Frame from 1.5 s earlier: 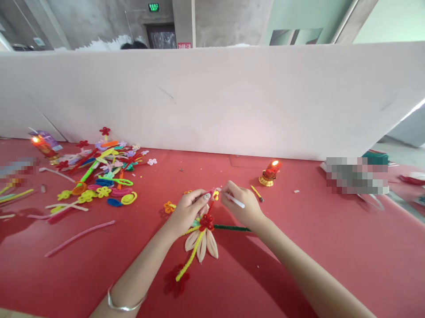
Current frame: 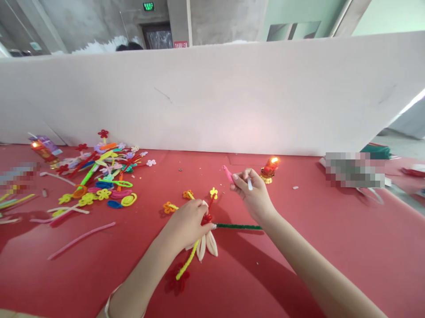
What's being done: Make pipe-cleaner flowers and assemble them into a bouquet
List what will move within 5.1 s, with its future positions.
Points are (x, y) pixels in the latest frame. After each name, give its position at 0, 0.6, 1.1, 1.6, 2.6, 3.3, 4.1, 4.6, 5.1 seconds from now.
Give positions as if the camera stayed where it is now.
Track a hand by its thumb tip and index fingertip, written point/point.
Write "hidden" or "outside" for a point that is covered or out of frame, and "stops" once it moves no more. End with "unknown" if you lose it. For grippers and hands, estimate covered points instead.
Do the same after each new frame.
translucent glue stick: (250, 184) (248, 225) (236, 223) (238, 227) (229, 224) (235, 222) (264, 212) (257, 235) (230, 223)
pipe-cleaner flower with green stem: (206, 225) (208, 223) (207, 223) (208, 224) (210, 224) (209, 223) (206, 208) (210, 244) (211, 243)
pink pipe-cleaner petal: (228, 174) (226, 230) (216, 228) (218, 231) (217, 229) (220, 218) (225, 203) (226, 238) (222, 232)
left hand: (213, 223)/(209, 218) (209, 216)/(207, 228) (208, 215)/(206, 228) (209, 217)/(208, 227) (208, 221)/(210, 225) (204, 231)/(209, 228) (127, 160)/(135, 153) (207, 244)/(210, 245) (209, 245)/(210, 245)
right hand: (234, 176)/(246, 180) (231, 229)/(244, 233) (223, 229)/(234, 231) (227, 234)/(236, 236) (228, 236)/(230, 236) (231, 228)/(232, 233) (259, 220)/(266, 226) (245, 243)/(255, 246) (222, 233)/(229, 233)

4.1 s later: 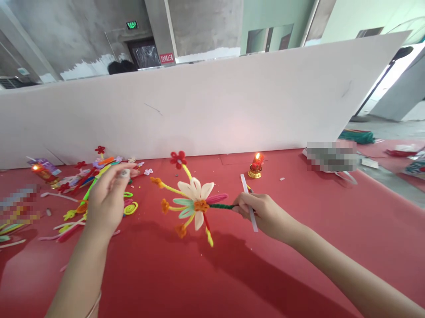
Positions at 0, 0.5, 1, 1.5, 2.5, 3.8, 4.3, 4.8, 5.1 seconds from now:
translucent glue stick: (249, 202) (249, 225) (225, 218) (225, 218) (225, 223) (227, 222) stops
pipe-cleaner flower with green stem: (201, 206) (209, 238) (210, 238) (212, 239) (212, 238) (213, 238) (213, 237) (209, 239) (208, 239)
pink pipe-cleaner petal: (216, 199) (222, 231) stops
left hand: (128, 171)/(134, 164) (205, 237)/(208, 238) (208, 239)/(209, 240) (208, 239)/(209, 241) (207, 236)/(207, 243) (212, 241)/(213, 240) (210, 241)/(216, 238) (199, 226)/(196, 233) (188, 218)/(184, 232)
right hand: (246, 210)/(251, 213) (239, 233)/(247, 234) (219, 227)/(224, 227) (220, 225)/(226, 226) (221, 225)/(222, 230) (226, 227)/(227, 227) (224, 223)/(227, 224) (222, 227)/(227, 227) (223, 227)/(227, 227)

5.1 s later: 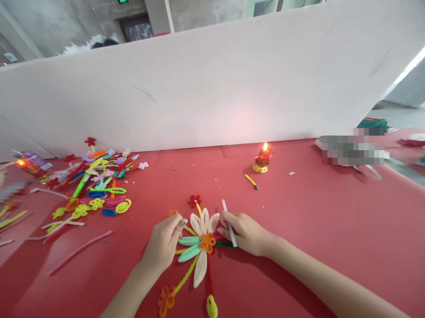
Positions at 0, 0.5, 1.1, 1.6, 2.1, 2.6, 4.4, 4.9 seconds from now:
translucent glue stick: (229, 223) (232, 218) (236, 208) (239, 209) (300, 152) (292, 145) (286, 149) (287, 148)
left hand: (184, 220)/(179, 236) (161, 205)/(150, 218) (99, 206)/(97, 203) (117, 201)/(120, 199) (106, 199)/(100, 195) (102, 203)/(103, 191) (104, 202)/(109, 194) (105, 202)/(109, 195)
right hand: (223, 230)/(229, 230) (223, 226)/(231, 226) (228, 217)/(235, 216) (228, 213)/(234, 217) (288, 146)/(284, 144) (291, 137)/(297, 147) (284, 142)/(289, 150) (284, 142)/(288, 150)

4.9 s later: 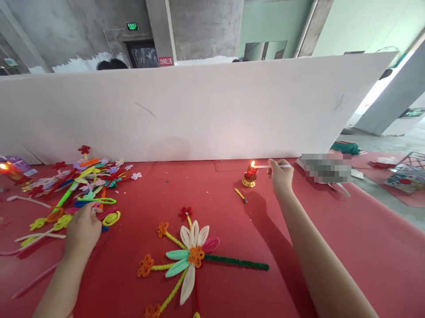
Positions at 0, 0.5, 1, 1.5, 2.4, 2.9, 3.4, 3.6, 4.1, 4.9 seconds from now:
translucent glue stick: (272, 166) (273, 165) (251, 187) (229, 221) (227, 229) (226, 243) (226, 240) (234, 214) (222, 202) (222, 202)
pink pipe-cleaner petal: (97, 208) (96, 208) (166, 204) (191, 225) (196, 233) (196, 233) (195, 231) (182, 222) (199, 233) (221, 250)
left hand: (94, 213)/(100, 205) (96, 211)/(100, 203) (172, 205)/(171, 207) (196, 226)/(185, 242) (201, 233)/(191, 248) (201, 234)/(189, 247) (198, 232)/(185, 248) (185, 217)/(179, 235) (199, 231)/(205, 238) (199, 250)/(197, 265)
right hand: (270, 160)/(274, 168) (272, 160)/(276, 168) (249, 179)/(250, 182) (215, 220)/(222, 224) (215, 228)/(217, 231) (218, 238)/(213, 240) (221, 233)/(220, 242) (235, 212)/(224, 210) (206, 243)/(203, 232) (233, 250)/(233, 258)

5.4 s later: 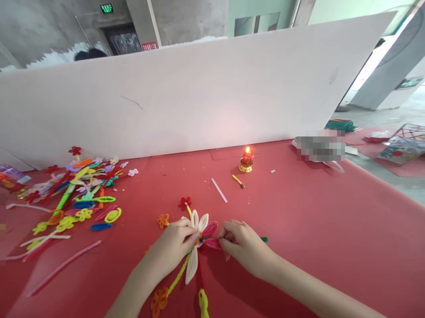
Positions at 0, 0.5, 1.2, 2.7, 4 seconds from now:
left hand: (199, 232)/(199, 246) (198, 233)/(201, 246) (200, 240)/(203, 240) (200, 236)/(208, 237) (201, 239)/(205, 241)

